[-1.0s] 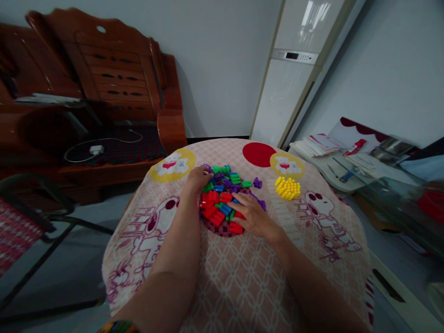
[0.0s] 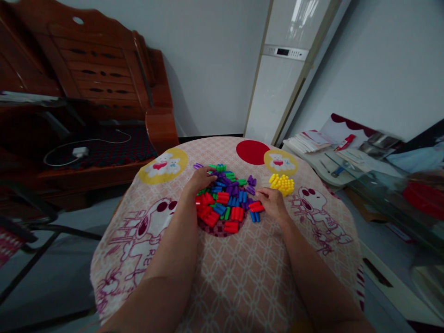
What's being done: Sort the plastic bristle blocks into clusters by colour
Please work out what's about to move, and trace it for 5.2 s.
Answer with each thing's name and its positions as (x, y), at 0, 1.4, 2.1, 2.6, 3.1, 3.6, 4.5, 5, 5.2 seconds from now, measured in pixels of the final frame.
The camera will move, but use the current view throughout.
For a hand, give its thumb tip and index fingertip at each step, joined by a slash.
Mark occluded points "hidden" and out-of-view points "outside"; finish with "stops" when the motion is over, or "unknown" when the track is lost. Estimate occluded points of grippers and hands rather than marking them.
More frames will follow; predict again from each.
blue bristle block: hidden hidden hidden (270, 176) (301, 186) stops
blue bristle block: hidden hidden hidden hidden hidden (248, 179) (315, 189) (311, 190) (311, 190)
red bristle block: (256, 206) hidden hidden (251, 221) stops
left hand: (215, 178)/(217, 172) (228, 189)/(231, 169) (226, 183)/(229, 171) (226, 184)/(228, 176) (227, 184)/(225, 179) (247, 178)/(244, 175) (244, 170)/(239, 170) (238, 175)/(235, 173) (233, 176)/(232, 174)
right hand: (257, 194)/(252, 192) (231, 208)/(233, 201) (234, 209)/(237, 204) (273, 180)/(273, 180) (304, 187)/(304, 186) (251, 189)/(249, 178) (310, 190)/(313, 192) (306, 189)/(312, 190) (302, 180)/(304, 180)

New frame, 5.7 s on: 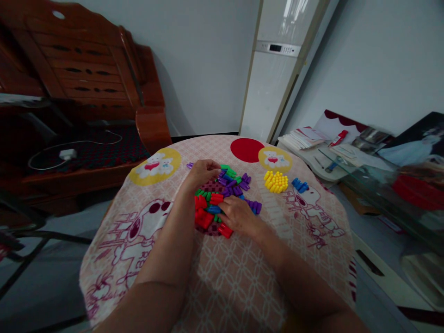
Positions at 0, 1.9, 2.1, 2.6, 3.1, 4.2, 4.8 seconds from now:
blue bristle block: (241, 201) (241, 201) (241, 201) (239, 205) (257, 183) (303, 179) (304, 181)
left hand: (222, 172)/(221, 170) (237, 176)/(238, 174) (240, 193)/(245, 189) (237, 205)/(242, 201) (254, 186)/(252, 181) (228, 163)/(226, 161) (213, 154)/(212, 151)
right hand: (217, 217)/(218, 211) (312, 187)/(308, 183) (316, 183)/(313, 177) (276, 177)/(271, 174) (257, 184)/(254, 180) (305, 174)/(298, 172) (256, 213)/(251, 213)

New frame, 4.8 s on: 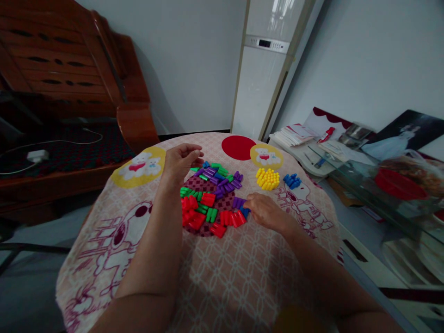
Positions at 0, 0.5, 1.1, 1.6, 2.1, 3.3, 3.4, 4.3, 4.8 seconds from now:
blue bristle block: (245, 212) (266, 194) (290, 172) hidden hidden hidden hidden hidden hidden
blue bristle block: hidden hidden hidden hidden hidden (228, 186) (228, 186) (295, 169) (291, 168)
left hand: (202, 153)/(202, 151) (206, 154)/(206, 152) (217, 160)/(215, 158) (207, 158)/(206, 156) (180, 161)/(182, 160) (219, 186)/(224, 182) (220, 187)/(224, 183) (226, 176)/(228, 174) (229, 175)/(231, 173)
right hand: (248, 212)/(244, 211) (238, 211)/(236, 214) (292, 174)/(292, 172) unknown

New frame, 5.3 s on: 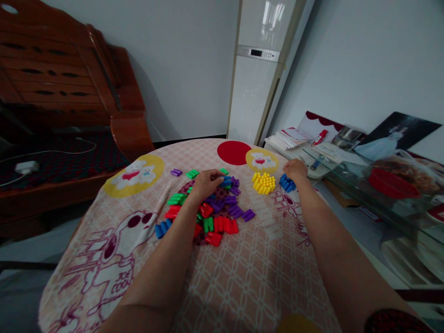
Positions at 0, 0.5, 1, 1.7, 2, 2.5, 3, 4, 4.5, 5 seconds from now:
blue bristle block: (226, 182) (234, 182) (280, 162) (291, 176) hidden hidden hidden hidden hidden hidden
pair of blue bristle blocks: (163, 228) (163, 228) (163, 228) (161, 229) (160, 230) (158, 231) (175, 225) (302, 185) (295, 186) hidden
blue bristle block: hidden hidden hidden hidden hidden hidden hidden (215, 197) (218, 188) (233, 180)
left hand: (223, 179)/(225, 177) (232, 177)/(231, 178) (229, 173)/(229, 175) (209, 165)/(210, 166) (179, 151)/(180, 152) (76, 131)/(73, 121) (146, 138)/(150, 138) (211, 197)/(211, 196) (215, 187)/(216, 186) (232, 182)/(230, 179)
right hand: (286, 169)/(284, 169) (241, 182)/(233, 177) (286, 162)/(281, 161) (294, 173)/(291, 175) (282, 165)/(279, 164) (178, 229)/(176, 233) (182, 231)/(173, 218) (300, 187)/(301, 179) (303, 186)/(300, 181) (238, 185)/(238, 175)

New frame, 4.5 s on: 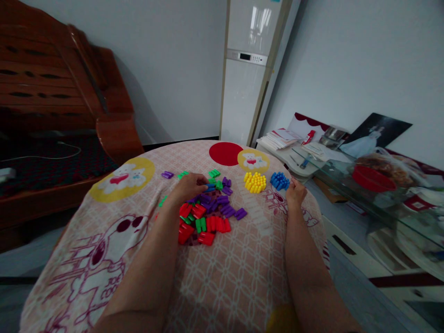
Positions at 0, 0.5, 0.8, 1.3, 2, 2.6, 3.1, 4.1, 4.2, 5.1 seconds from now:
blue bristle block: (210, 189) (224, 180) (228, 184) (286, 183) hidden hidden hidden hidden hidden hidden
left hand: (207, 188)/(209, 187) (223, 183)/(221, 180) (228, 185)/(226, 182) (205, 172)/(203, 170) (191, 204)/(200, 195) (165, 167)/(167, 163) (180, 182)/(183, 178) (194, 193)/(196, 189) (196, 195)/(198, 189) (233, 190)/(233, 186)
right hand: (292, 184)/(290, 179) (230, 185)/(229, 175) (229, 184)/(226, 179) (288, 183)/(288, 182) unknown

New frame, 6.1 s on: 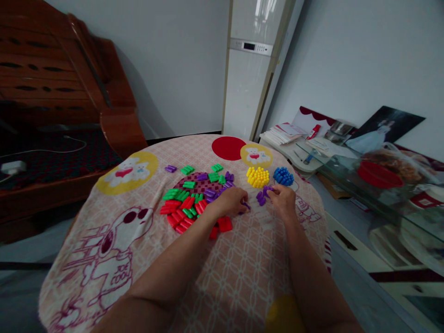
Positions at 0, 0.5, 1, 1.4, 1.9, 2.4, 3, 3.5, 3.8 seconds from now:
purple bristle block: (170, 168) (170, 168) (170, 168) (170, 168) (170, 168) (180, 173) hidden hidden hidden
purple bristle block: (230, 177) (230, 177) (230, 177) (230, 177) (230, 177) (230, 177) (230, 177) (236, 180) (252, 185)
left hand: (245, 208)/(246, 204) (246, 210)/(248, 203) (214, 179)/(217, 179) (220, 191)/(222, 188) (209, 189)/(213, 189) (182, 177)/(183, 172) (218, 179)/(222, 177) (235, 183)/(240, 181) (251, 198)/(258, 186)
right hand: (269, 190)/(268, 192) (267, 190)/(269, 201) stops

